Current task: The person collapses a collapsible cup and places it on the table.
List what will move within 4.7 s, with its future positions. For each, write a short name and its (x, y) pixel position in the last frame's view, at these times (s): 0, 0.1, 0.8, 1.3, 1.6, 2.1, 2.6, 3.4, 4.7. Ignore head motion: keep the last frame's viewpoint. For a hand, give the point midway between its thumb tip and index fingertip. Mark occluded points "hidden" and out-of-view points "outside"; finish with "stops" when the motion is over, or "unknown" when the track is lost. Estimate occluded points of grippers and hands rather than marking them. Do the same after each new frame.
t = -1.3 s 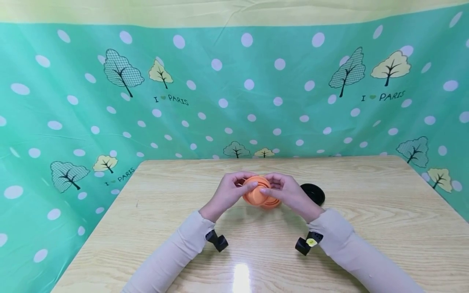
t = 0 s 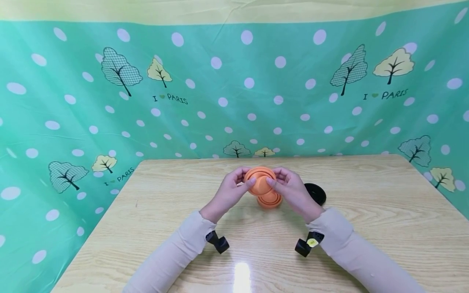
orange collapsible cup: (260, 181) (260, 181) (259, 190) (259, 193) (259, 187) (260, 184) (260, 184) (261, 185) (261, 189)
left hand: (254, 177) (254, 177) (258, 183) (258, 187) (255, 180) (253, 176) (255, 177) (254, 177) (251, 187)
right hand: (265, 178) (264, 178) (259, 187) (258, 190) (260, 183) (263, 179) (263, 179) (264, 181) (261, 183)

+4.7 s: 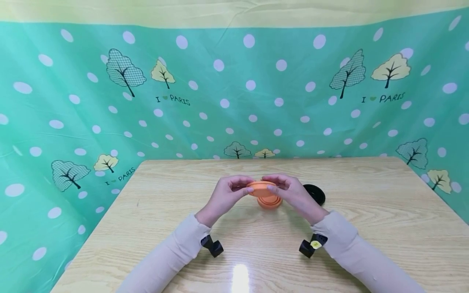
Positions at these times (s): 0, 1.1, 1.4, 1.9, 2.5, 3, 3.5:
orange collapsible cup: (262, 189) (261, 184) (260, 185) (258, 186) (256, 187) (245, 187) (231, 191)
left hand: (252, 186) (250, 177) (252, 179) (252, 183) (252, 185) (242, 185) (227, 189)
right hand: (262, 183) (259, 179) (258, 180) (256, 182) (255, 184) (269, 185) (296, 184)

